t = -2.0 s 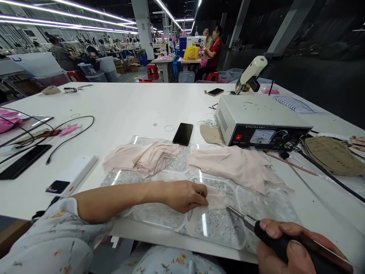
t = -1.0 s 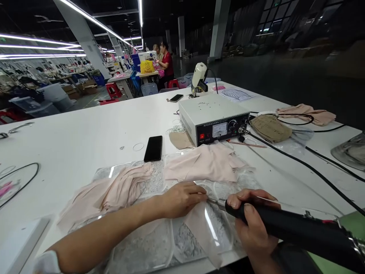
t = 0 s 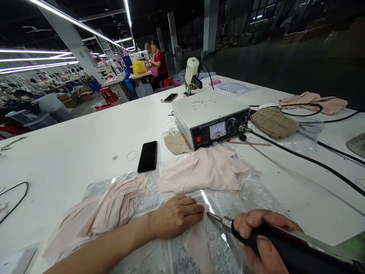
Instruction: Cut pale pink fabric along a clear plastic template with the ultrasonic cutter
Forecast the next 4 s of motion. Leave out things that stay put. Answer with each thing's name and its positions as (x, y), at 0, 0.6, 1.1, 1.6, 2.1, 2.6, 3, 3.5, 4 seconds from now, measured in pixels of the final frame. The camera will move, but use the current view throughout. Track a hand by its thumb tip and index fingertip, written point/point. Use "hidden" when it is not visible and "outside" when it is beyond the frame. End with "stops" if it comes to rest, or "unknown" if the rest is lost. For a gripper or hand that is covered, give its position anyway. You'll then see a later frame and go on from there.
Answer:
black ultrasonic cutter handpiece: (290, 248) (284, 243) (281, 244) (274, 233) (275, 236) (274, 234) (287, 239) (283, 242) (287, 245)
right hand: (256, 229)/(268, 224) (247, 228)/(264, 223) (259, 230)/(271, 225) (253, 224)/(267, 220) (241, 218)/(259, 232) (241, 215)/(255, 220) (256, 219)/(268, 220) (251, 221)/(264, 224) (252, 223)/(267, 225)

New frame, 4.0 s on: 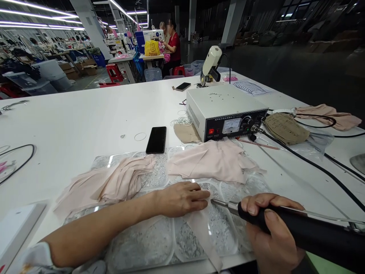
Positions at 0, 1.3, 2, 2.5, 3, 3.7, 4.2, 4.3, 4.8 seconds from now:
black ultrasonic cutter handpiece: (294, 227) (297, 236) (298, 234) (303, 224) (309, 238) (311, 245) (329, 268) (326, 266) outside
pale pink fabric piece: (197, 218) (197, 222) (198, 222) (202, 224) (203, 226) (203, 227) (205, 230) stops
left hand: (200, 204)/(203, 204) (195, 206)/(201, 211) (195, 208)/(202, 211) (196, 216)/(202, 216) (194, 218)/(203, 221) (195, 219)/(203, 222) (193, 219)/(206, 225) stops
right hand: (261, 207)/(275, 210) (263, 214)/(271, 214) (260, 212)/(271, 213) (256, 199)/(266, 198) (271, 215)/(276, 211) (263, 222)/(271, 223) (277, 237)/(283, 238) (273, 236)/(280, 237) (287, 247)/(292, 247)

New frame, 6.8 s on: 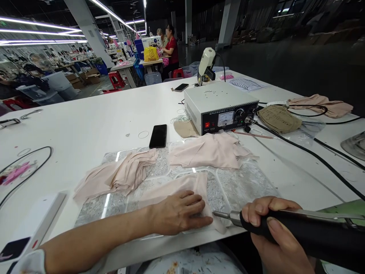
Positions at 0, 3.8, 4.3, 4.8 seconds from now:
black ultrasonic cutter handpiece: (299, 230) hidden (295, 200) (314, 210)
pale pink fabric piece: (191, 192) (153, 184) stops
pale pink fabric piece: hidden (208, 150) (214, 152) (216, 173)
left hand: (199, 220)/(211, 219) (212, 187)/(217, 184) (196, 160)/(194, 164) (198, 183)/(196, 189)

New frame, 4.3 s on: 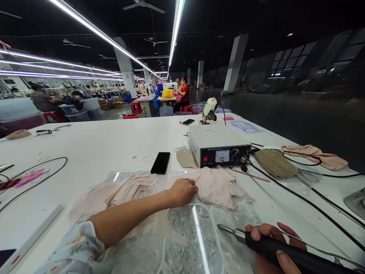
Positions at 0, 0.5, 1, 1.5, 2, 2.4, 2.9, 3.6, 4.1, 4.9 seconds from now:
black ultrasonic cutter handpiece: (288, 255) (307, 271) outside outside (285, 249) (280, 246) (274, 240) (269, 231) (261, 227) (263, 229)
pale pink fabric piece: (211, 186) (209, 208) (186, 244) (182, 251) stops
left hand: (194, 192)/(192, 196) (192, 217)/(189, 223) (189, 232)/(194, 228) (197, 238)/(207, 228) (201, 236)/(207, 231) stops
right hand: (279, 244)/(278, 229) (300, 257)/(298, 242) outside/(308, 264) (307, 268)/(304, 254) (283, 245)/(285, 232) (280, 242)/(280, 231) (266, 232)/(270, 226) (258, 223)/(261, 217) (247, 219)/(249, 214) (250, 221)/(251, 216)

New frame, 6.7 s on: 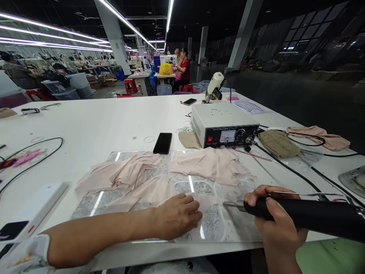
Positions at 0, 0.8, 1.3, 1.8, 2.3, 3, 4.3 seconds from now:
black ultrasonic cutter handpiece: (297, 214) (319, 231) (325, 238) (322, 241) (297, 225) (297, 216) (283, 203)
pale pink fabric piece: (197, 204) (205, 198) (208, 200) (204, 201) (200, 200) (200, 200) (195, 197)
left hand: (197, 223)/(197, 218) (204, 213)/(214, 210) (214, 222)/(221, 210) (215, 230)/(224, 213) (217, 232)/(222, 216) (218, 231)/(223, 214) (215, 231)/(223, 214)
right hand: (269, 198)/(269, 196) (282, 211)/(280, 206) (286, 216)/(288, 212) (288, 216)/(289, 214) (279, 207)/(281, 202) (268, 197)/(270, 197) (249, 186)/(252, 189)

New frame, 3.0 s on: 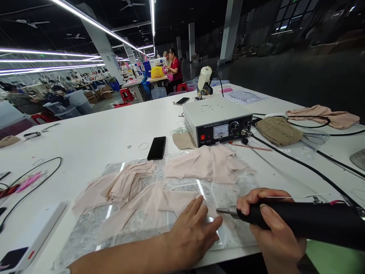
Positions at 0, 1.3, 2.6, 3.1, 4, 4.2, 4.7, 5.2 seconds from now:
black ultrasonic cutter handpiece: (294, 218) (277, 204) (283, 204) (302, 220) (345, 262) outside outside outside
pale pink fabric piece: (197, 205) (192, 203) (189, 202) (192, 210) (196, 225) (196, 225) (196, 226) (193, 228)
left hand: (219, 238)/(222, 218) (215, 238)/(222, 218) (210, 235)/(217, 219) (192, 196)/(188, 201) (215, 220)/(218, 220) (214, 218)/(218, 220) (214, 217)/(219, 220) (214, 219)/(218, 226)
right hand: (260, 199)/(263, 198) (240, 188)/(243, 191) (247, 188)/(249, 187) (262, 199)/(267, 198) (316, 240)/(312, 232) (325, 251)/(322, 244) (317, 250)/(315, 244) (310, 251)/(301, 236)

